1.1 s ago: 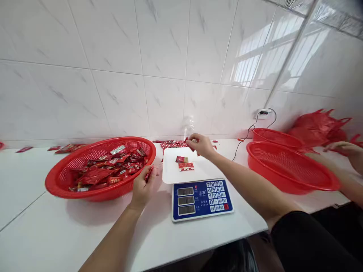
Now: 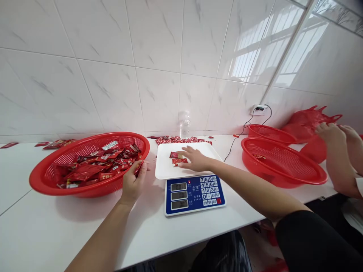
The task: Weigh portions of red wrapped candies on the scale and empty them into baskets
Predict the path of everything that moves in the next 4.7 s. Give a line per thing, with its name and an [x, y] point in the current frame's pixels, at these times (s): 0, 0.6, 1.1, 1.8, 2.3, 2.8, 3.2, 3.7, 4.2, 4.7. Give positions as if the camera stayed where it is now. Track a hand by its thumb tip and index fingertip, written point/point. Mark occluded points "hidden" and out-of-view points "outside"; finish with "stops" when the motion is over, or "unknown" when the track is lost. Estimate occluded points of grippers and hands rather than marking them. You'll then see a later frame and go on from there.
small portion of red candy packets: [178, 159] [219, 150] [250, 144] hidden hidden hidden hidden hidden hidden hidden
handful of red candy packets: hidden hidden hidden hidden hidden [125, 167] [118, 165] [154, 140] [177, 152] [179, 154]
left hand: [146, 165]/[149, 165] [147, 165]/[149, 165] [149, 168]/[153, 165] [129, 173]/[131, 168] [138, 161]/[126, 163] [130, 167]/[130, 160] [123, 156]/[123, 153] [153, 134]/[153, 133] [175, 138]/[175, 133] [176, 138]/[178, 131]
right hand: [180, 166]/[177, 153] [205, 138]/[203, 136] [247, 143]/[247, 141] outside/[139, 271] [145, 271]/[142, 268] [147, 268]/[143, 266] [146, 266]/[143, 264] [145, 266]/[141, 262] [145, 261]/[142, 255] [146, 260]/[143, 254]

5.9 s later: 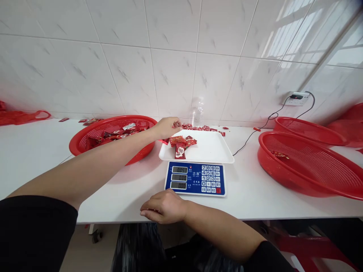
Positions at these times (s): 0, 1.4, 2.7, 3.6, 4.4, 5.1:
few red and white patterned candy packets: hidden hidden hidden [153, 194] [147, 203] [147, 207]
left hand: [182, 131]/[182, 128] [183, 138]/[182, 134] [186, 129]/[185, 125] [155, 196]/[147, 195] [182, 145]/[183, 142] unknown
right hand: [142, 217]/[142, 213] [142, 216]/[142, 213] [141, 213]/[139, 209] [146, 203]/[149, 200] [140, 213]/[143, 208] [139, 218]/[143, 213]

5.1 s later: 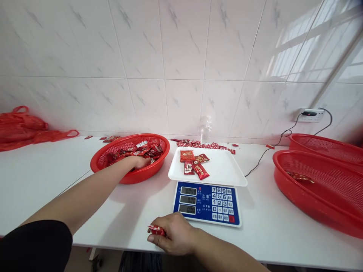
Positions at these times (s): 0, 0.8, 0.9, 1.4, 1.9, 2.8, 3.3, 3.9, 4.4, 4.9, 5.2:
few red and white patterned candy packets: [157, 230] [157, 229] [157, 228] [157, 228] [166, 213] [153, 176] [153, 179] [153, 182] [154, 180] [157, 180] [158, 179]
right hand: [148, 243]/[152, 237] [149, 241]/[153, 236] [149, 241]/[151, 235] [150, 240]/[152, 234] [156, 222]/[153, 220] [198, 179]/[196, 175] [199, 162]/[197, 159] [197, 158]/[195, 159] [201, 154]/[198, 155] [201, 161]/[198, 160] [204, 164]/[202, 163]

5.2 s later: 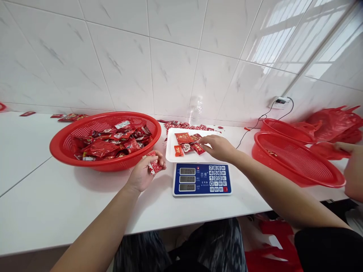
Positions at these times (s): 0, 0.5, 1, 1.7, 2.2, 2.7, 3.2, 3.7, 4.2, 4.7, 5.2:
few red and white patterned candy packets: [155, 164] [155, 164] [155, 164] [161, 173] [150, 168] [151, 168] [152, 169] [151, 164] [154, 163] stops
red candy packet with gold lettering: [198, 148] [201, 147] [202, 144] [167, 161] hidden hidden hidden hidden hidden hidden hidden
left hand: [159, 158]/[160, 158] [161, 159]/[162, 159] [161, 159]/[162, 160] [161, 164]/[167, 167] [148, 153]/[150, 157] unknown
right hand: [202, 145]/[199, 145] [197, 149]/[199, 149] [203, 147]/[204, 143] [168, 166]/[169, 163] [144, 138]/[143, 138] [139, 148]/[140, 144] [142, 137]/[142, 136] [194, 141]/[194, 141] [183, 153]/[179, 147] [182, 161]/[176, 153] [206, 150]/[199, 147]

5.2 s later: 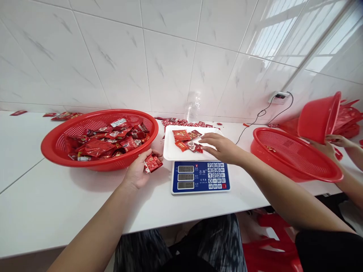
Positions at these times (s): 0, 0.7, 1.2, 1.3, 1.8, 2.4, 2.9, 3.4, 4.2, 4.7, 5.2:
handful of red candy packets: [187, 141] [187, 141] [187, 141] [187, 141] [178, 139] [176, 137] [183, 137] [201, 131] [256, 133] [296, 126] [299, 142]
right hand: [204, 148]/[197, 145] [203, 149]/[197, 146] [203, 146]/[197, 144] [202, 145]/[197, 143] [173, 147]/[174, 131] [175, 143]/[172, 136] [183, 136]/[180, 132] [199, 126]/[202, 131] [258, 124]/[256, 128] [292, 121]/[298, 122] [263, 139]/[269, 135]

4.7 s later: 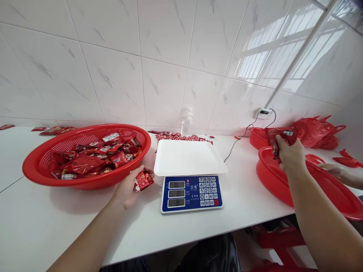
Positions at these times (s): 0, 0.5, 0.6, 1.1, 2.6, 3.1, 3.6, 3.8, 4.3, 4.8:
handful of red candy packets: [281, 141] [285, 157] [286, 160] [293, 186] stops
few red and white patterned candy packets: [143, 180] [144, 180] [146, 180] hidden [179, 156] stops
handful of red and white candy packets: hidden hidden hidden hidden hidden hidden hidden [124, 160] [127, 147] [161, 139]
left hand: [144, 168]/[149, 169] [145, 168]/[149, 170] [145, 167]/[150, 170] [162, 164]/[164, 165] [154, 147]/[152, 145] unknown
right hand: [276, 137]/[281, 138] [254, 153]/[258, 149] [248, 153]/[251, 147] [230, 168]/[231, 160] [237, 171]/[233, 165] [237, 170]/[232, 165] [232, 174]/[227, 169] stops

